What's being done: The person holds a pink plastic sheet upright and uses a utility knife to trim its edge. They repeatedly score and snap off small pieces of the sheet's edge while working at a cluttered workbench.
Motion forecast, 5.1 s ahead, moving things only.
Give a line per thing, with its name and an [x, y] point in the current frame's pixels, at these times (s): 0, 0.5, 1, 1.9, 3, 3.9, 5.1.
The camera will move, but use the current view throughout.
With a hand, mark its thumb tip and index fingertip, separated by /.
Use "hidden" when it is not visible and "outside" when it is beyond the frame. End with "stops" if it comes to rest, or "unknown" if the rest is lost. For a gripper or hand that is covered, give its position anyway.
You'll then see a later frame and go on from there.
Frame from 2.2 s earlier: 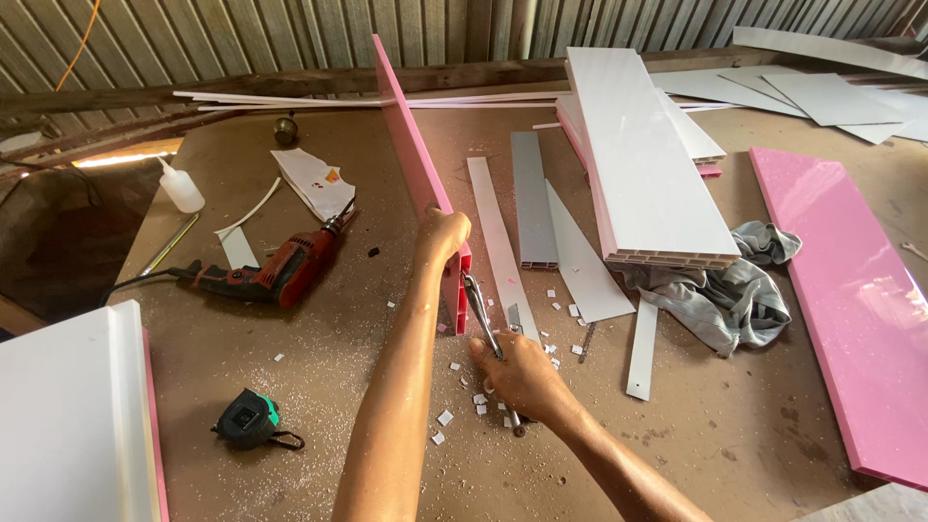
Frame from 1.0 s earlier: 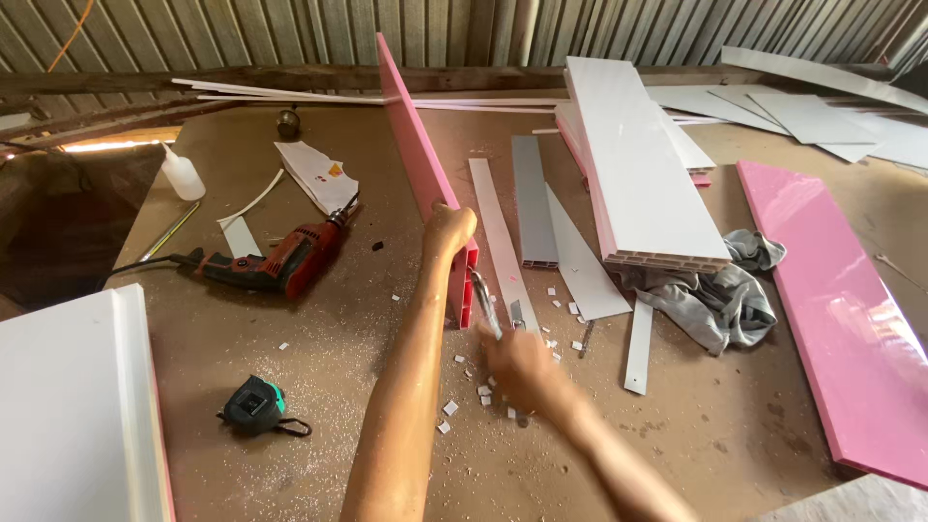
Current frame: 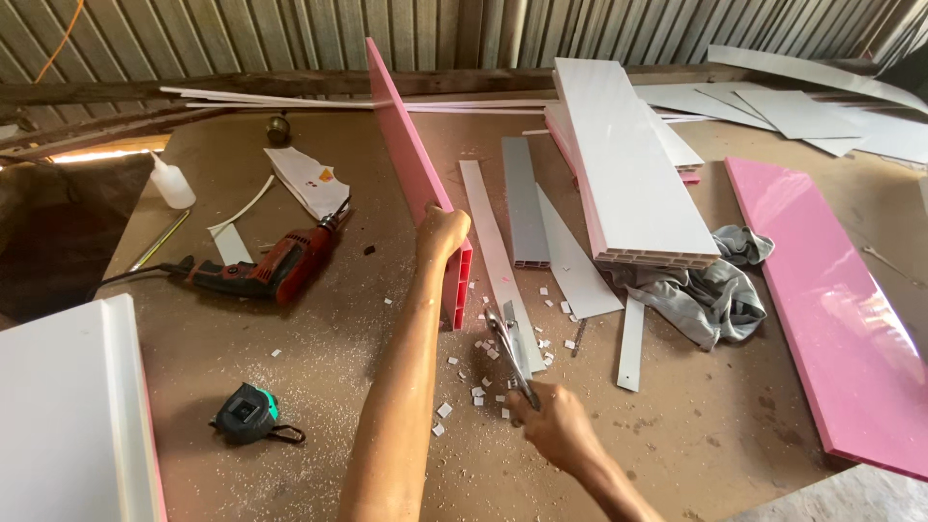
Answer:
metal pliers: [515, 367] [493, 332] [490, 330] [488, 325] [495, 318] [477, 321] [564, 340]
left hand: [450, 228]/[444, 218] [452, 230]/[445, 221] [452, 230]/[445, 221] [474, 242]/[449, 221] [477, 232]/[448, 214] [459, 233]/[454, 227] [474, 235]/[445, 224]
right hand: [513, 398]/[514, 412] [486, 352]/[477, 339] [479, 345]/[475, 344] [472, 324]/[479, 356] [491, 331]/[505, 341] [472, 338]/[470, 345] [552, 351]/[563, 368]

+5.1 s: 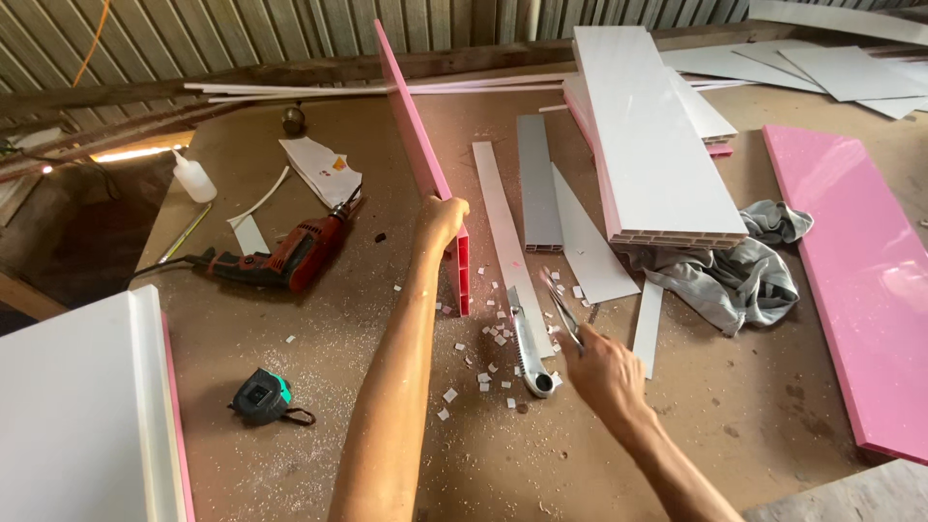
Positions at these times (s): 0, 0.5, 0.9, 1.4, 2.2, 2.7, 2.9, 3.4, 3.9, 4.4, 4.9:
metal pliers: [571, 325] [597, 336] stops
silver and black utility knife: [528, 352] [528, 352] [524, 337] [521, 328] [510, 320] stops
left hand: [475, 219]/[449, 209] [459, 221]/[457, 224] [464, 219]/[457, 217] [469, 209]/[457, 199] [480, 208]/[450, 196] [486, 209]/[453, 196] stops
right hand: [560, 336]/[573, 352] [573, 348]/[600, 328] [520, 350]/[528, 341] [512, 341]/[515, 327] [499, 271]/[492, 245] [500, 267]/[493, 248] [499, 265]/[495, 248] [498, 267]/[493, 249] [499, 265]/[493, 250] stops

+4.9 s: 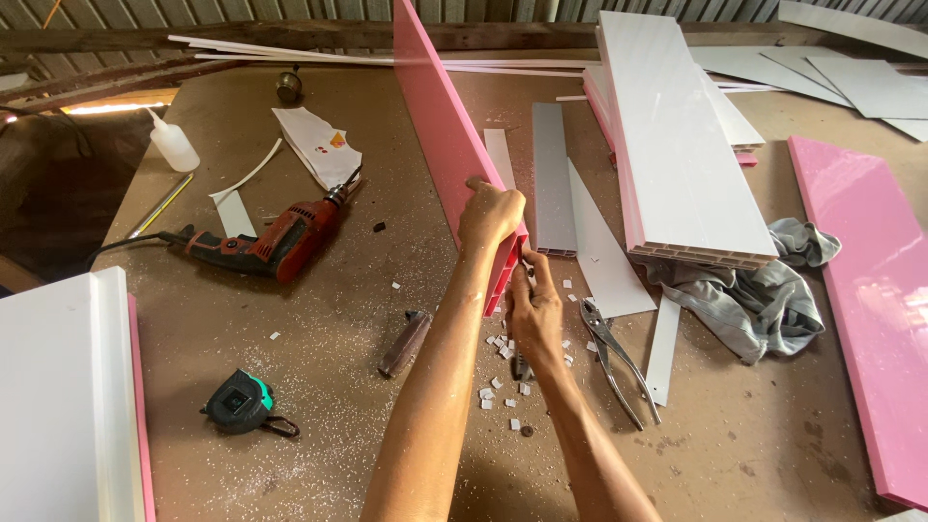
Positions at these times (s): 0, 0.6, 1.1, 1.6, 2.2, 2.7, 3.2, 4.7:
pink hollow plastic panel: [447, 136] [453, 133] [453, 145] [468, 144] [460, 145] [451, 143] [453, 144] [468, 136]
silver and black utility knife: [519, 336] [511, 340] [517, 347] [514, 345] [523, 346] [521, 346] [507, 318] [525, 352]
left hand: [507, 203]/[468, 185] [510, 219]/[482, 203] [484, 218]/[461, 211] [500, 220]/[474, 211] [488, 217]/[467, 212] [476, 214]/[456, 207] [480, 214]/[457, 208] [517, 223]/[495, 224]
right hand: [523, 271]/[514, 258] [510, 273]/[499, 257] [511, 282]/[492, 247] [504, 281]/[491, 247] [511, 276]/[495, 248] [510, 278]/[495, 248] [501, 280]/[501, 244] [519, 274]/[507, 249]

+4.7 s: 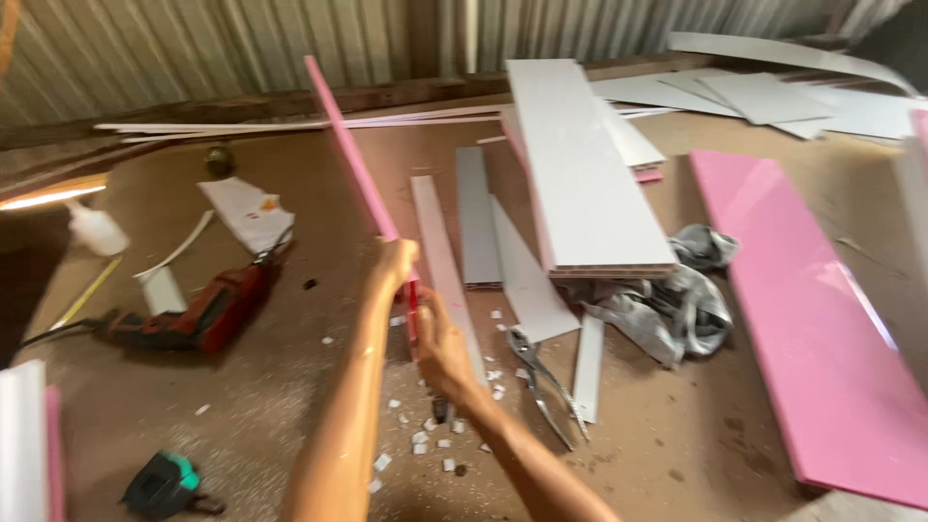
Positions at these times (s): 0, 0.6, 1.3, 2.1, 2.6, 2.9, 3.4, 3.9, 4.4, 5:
pink hollow plastic panel: [367, 188] [358, 191] [352, 193] stops
left hand: [424, 263]/[410, 266] [421, 270]/[399, 259] [415, 266]/[390, 253] [411, 257]/[382, 245] stops

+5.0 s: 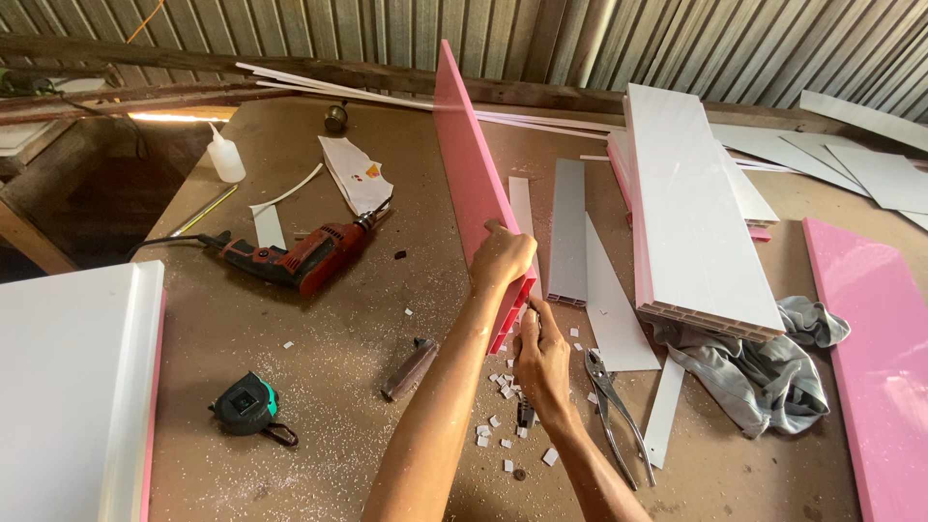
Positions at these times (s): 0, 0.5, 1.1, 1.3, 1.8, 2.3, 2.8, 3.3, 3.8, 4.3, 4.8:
silver and black utility knife: [523, 389] [552, 383] [546, 386] [538, 385] [528, 380] [543, 381] [539, 388] [532, 384] [531, 380] [525, 384] [524, 387]

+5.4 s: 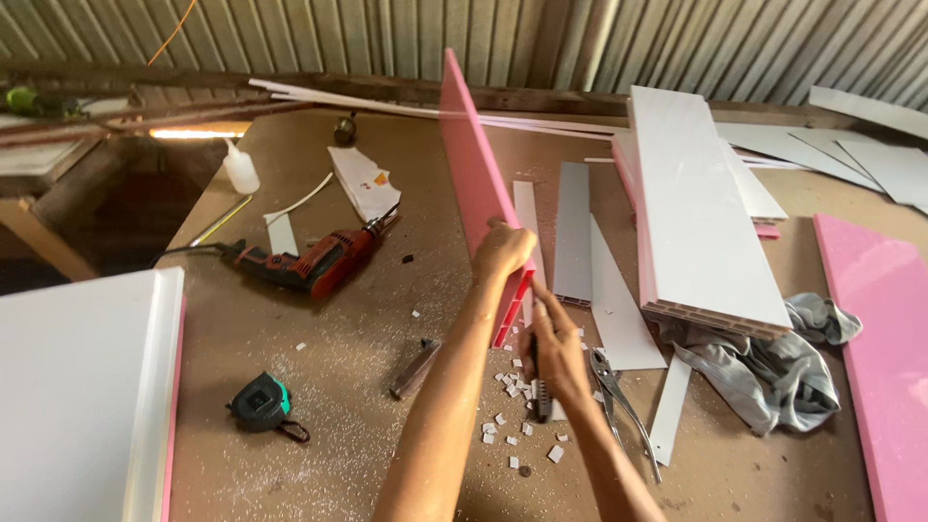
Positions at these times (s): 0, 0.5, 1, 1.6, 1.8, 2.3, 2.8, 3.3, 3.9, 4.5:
pink hollow plastic panel: [481, 180] [475, 182] [476, 183] [473, 182] [473, 183] [477, 180] [473, 178] [452, 197] [469, 205] [647, 193]
silver and black utility knife: [539, 374] [530, 373] [527, 370] [522, 364] [518, 364] [517, 361] [547, 394] [589, 418] [622, 475] [622, 475]
left hand: [530, 245]/[489, 227] [525, 243]/[491, 226] [529, 238]/[493, 225] [534, 235]/[497, 225] [530, 235]/[494, 224] [524, 242]/[487, 228] [515, 252]/[493, 235] [427, 219]/[418, 208] [394, 329]/[391, 273] [351, 325]/[359, 284]
right hand: [539, 307]/[532, 281] [536, 303]/[532, 283] [539, 301]/[531, 285] [544, 297]/[531, 290] [541, 295]/[530, 288] [529, 297]/[524, 281] [532, 381]/[538, 353] [530, 378]/[538, 352] [564, 291]/[502, 284] [818, 187]/[766, 173]

